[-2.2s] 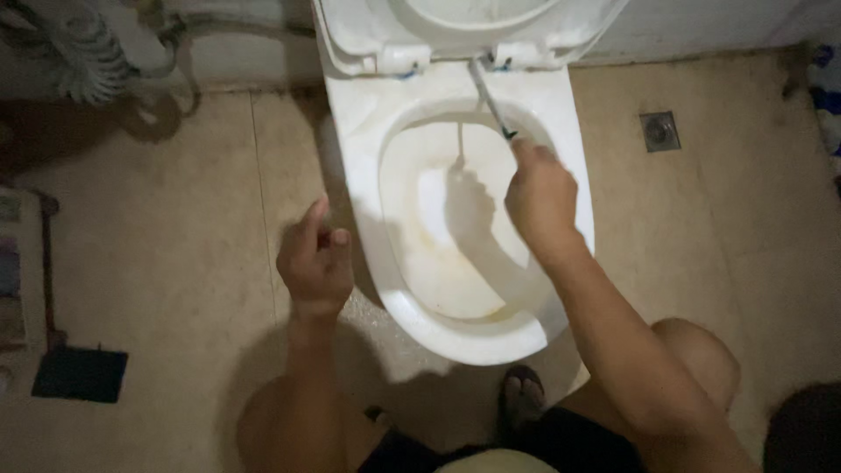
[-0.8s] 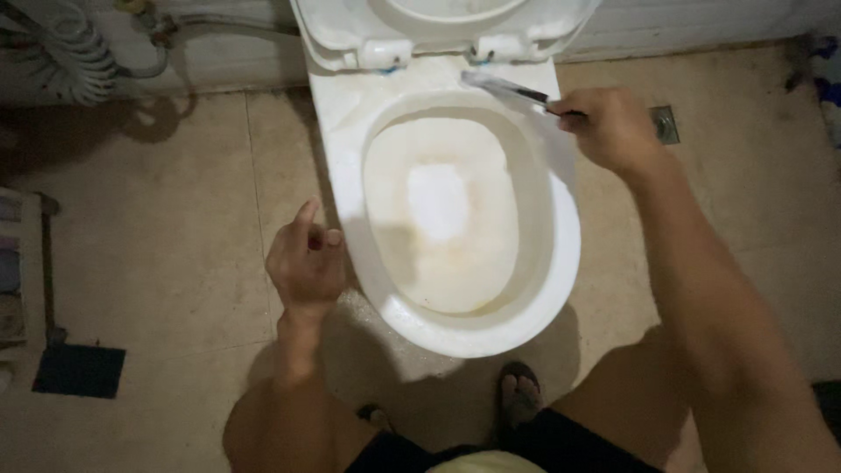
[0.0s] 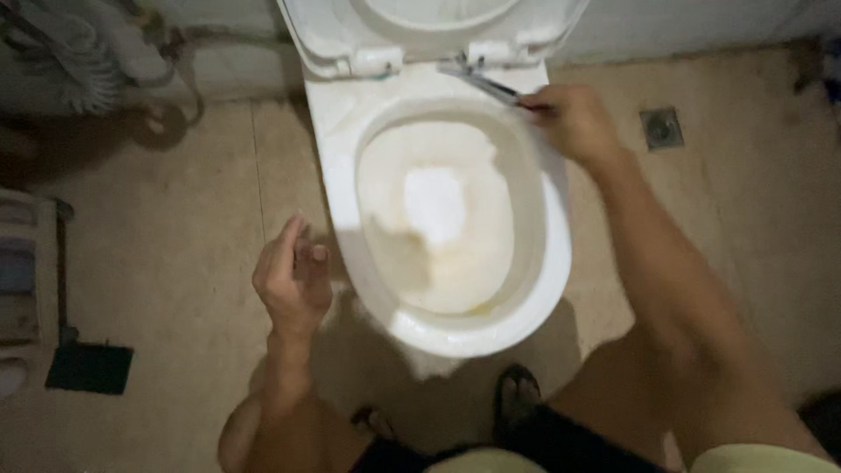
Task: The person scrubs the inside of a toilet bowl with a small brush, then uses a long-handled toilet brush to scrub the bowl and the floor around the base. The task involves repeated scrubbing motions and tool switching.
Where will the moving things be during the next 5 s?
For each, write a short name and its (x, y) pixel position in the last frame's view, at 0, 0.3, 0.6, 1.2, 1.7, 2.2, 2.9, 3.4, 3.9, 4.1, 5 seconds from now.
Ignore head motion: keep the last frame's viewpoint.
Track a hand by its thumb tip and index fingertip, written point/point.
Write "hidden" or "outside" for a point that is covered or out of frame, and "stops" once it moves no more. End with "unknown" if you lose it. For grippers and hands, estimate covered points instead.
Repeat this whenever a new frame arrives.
small narrow brush with dark handle: (502, 92) (559, 135) (499, 100) (501, 93) (549, 103) (550, 116) (547, 101) (532, 92) (578, 68) (594, 59) (509, 47)
right hand: (532, 118)/(527, 106) (585, 162)/(580, 145) (498, 130)/(509, 113) (507, 116)/(508, 107) (580, 127)/(570, 113) (590, 135)/(583, 131) (576, 115)/(570, 107) (569, 115)/(564, 108) (616, 97)/(620, 88) (627, 80)/(629, 74) (547, 46)/(544, 46)

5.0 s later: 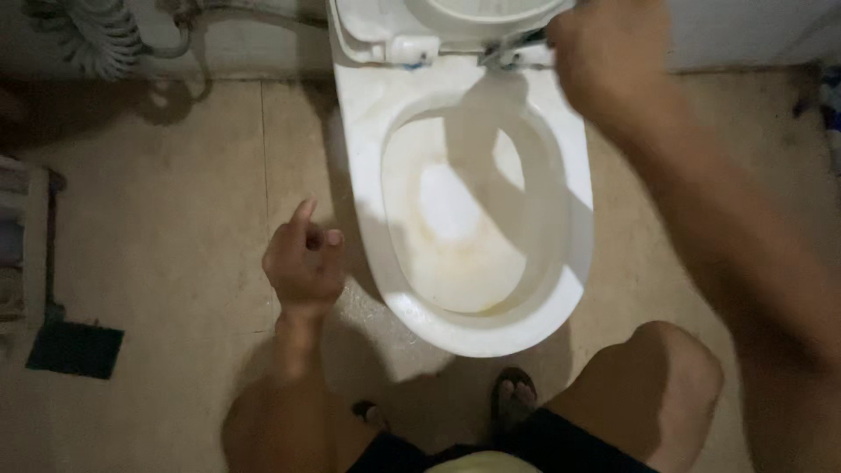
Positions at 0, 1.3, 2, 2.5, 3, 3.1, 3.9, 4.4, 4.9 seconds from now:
small narrow brush with dark handle: (528, 38) (544, 20) (501, 35) (490, 40) (475, 30) (493, 24) (504, 31) (467, 34) (447, 40)
left hand: (334, 224)/(314, 198) (336, 227)/(312, 199) (338, 227)/(315, 200) (348, 231)/(327, 200) (347, 232)/(328, 200) (350, 237)/(331, 202) (357, 244)/(336, 202) stops
right hand: (568, 38)/(565, 38) (585, 30)/(577, 26) (539, 61)/(538, 53) (549, 64)/(546, 68) (536, 8)/(518, 17) (527, 11)/(522, 12) (542, 12)/(531, 11) (520, 31)/(507, 24) (476, 31)/(469, 29)

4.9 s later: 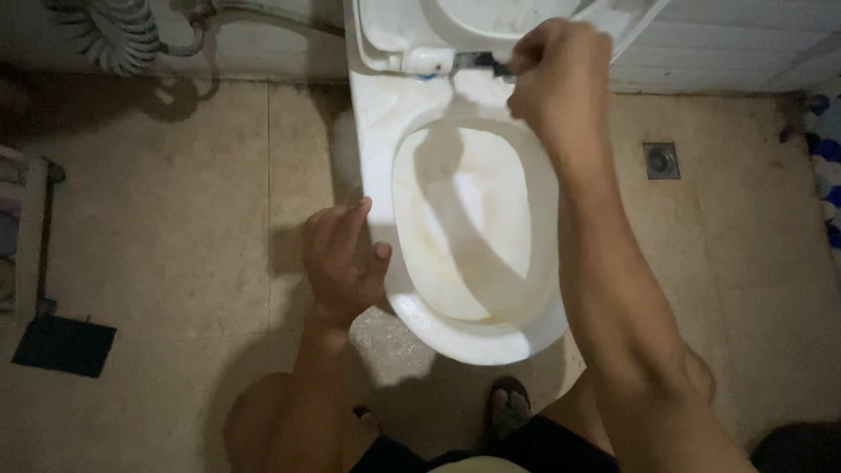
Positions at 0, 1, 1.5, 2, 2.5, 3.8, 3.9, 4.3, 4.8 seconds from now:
small narrow brush with dark handle: (494, 64) (510, 29) (515, 40) (509, 45) (567, 56) (574, 64) (569, 66) stops
right hand: (523, 59)/(517, 57) outside/(529, 8) (539, 9)/(528, 26) (544, 11)/(533, 25) (595, 38)/(584, 41) (607, 38)/(593, 45) (603, 36)/(590, 47) (589, 37)/(581, 48) (605, 40)/(595, 46)

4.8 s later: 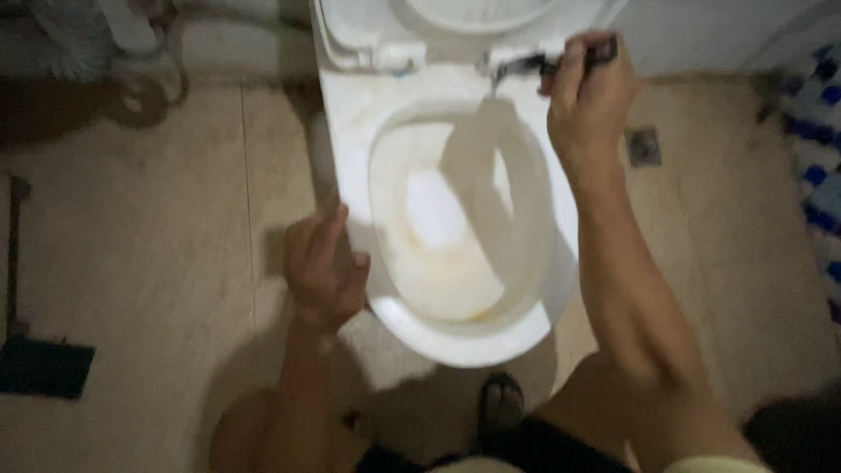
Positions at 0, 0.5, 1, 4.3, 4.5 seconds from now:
small narrow brush with dark handle: (547, 64) (552, 67) (573, 61) hidden (443, 11)
left hand: (364, 253)/(344, 213) (362, 249)/(345, 208) (360, 256)/(343, 211) (343, 317)/(328, 264) (344, 317)/(328, 263)

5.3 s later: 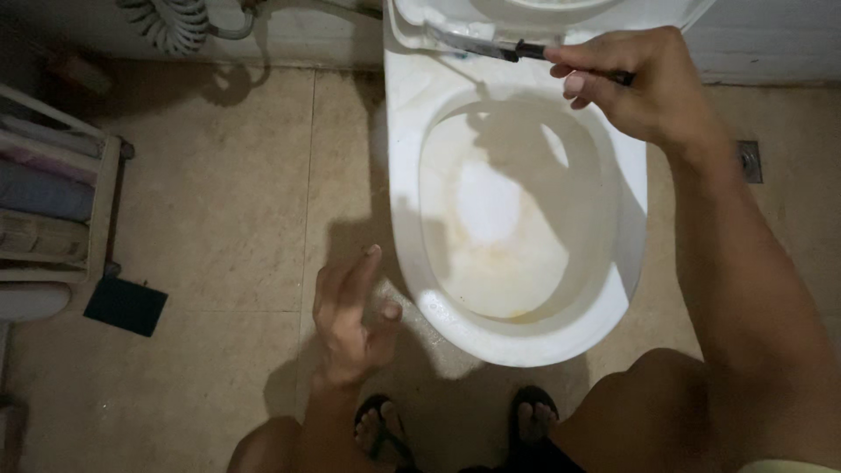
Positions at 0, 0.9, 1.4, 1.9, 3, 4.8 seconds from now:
small narrow brush with dark handle: (523, 50) (504, 24) (548, 47) (491, 28) (698, 36) hidden
left hand: (388, 302)/(374, 251) (487, 189)/(466, 127) (474, 186)/(448, 100) (475, 190)/(450, 103) (498, 192)/(465, 107) (498, 192)/(467, 101)
right hand: (566, 71)/(556, 48) (585, 57)/(540, 32) (605, 72)/(563, 45) (577, 56)/(528, 28) (764, 68)/(729, 29) unknown

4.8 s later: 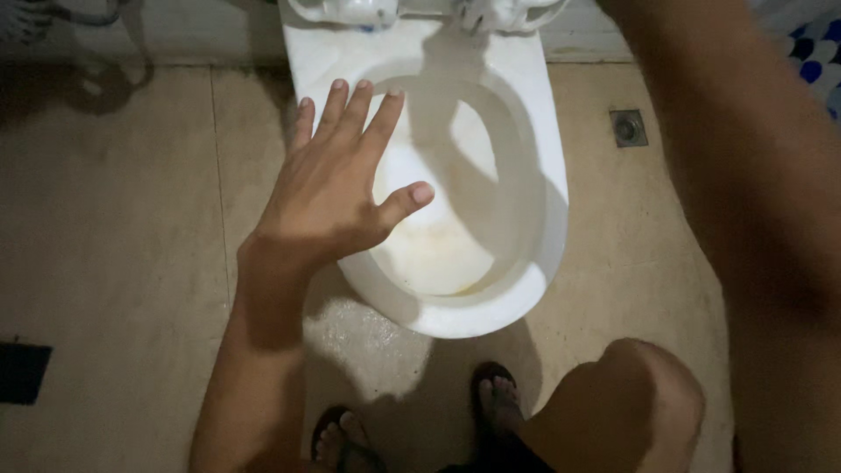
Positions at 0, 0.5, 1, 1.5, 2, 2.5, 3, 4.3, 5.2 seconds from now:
small narrow brush with dark handle: hidden hidden hidden (542, 4) (610, 20) (616, 45) (589, 55) (590, 55) (515, 67)
left hand: (427, 192)/(385, 97) (428, 187)/(384, 98) (435, 191)/(391, 100) (438, 193)/(395, 102) (443, 197)/(398, 106) (432, 201)/(395, 104) (430, 203)/(396, 103) (420, 195)/(379, 94) (381, 181)/(322, 84)

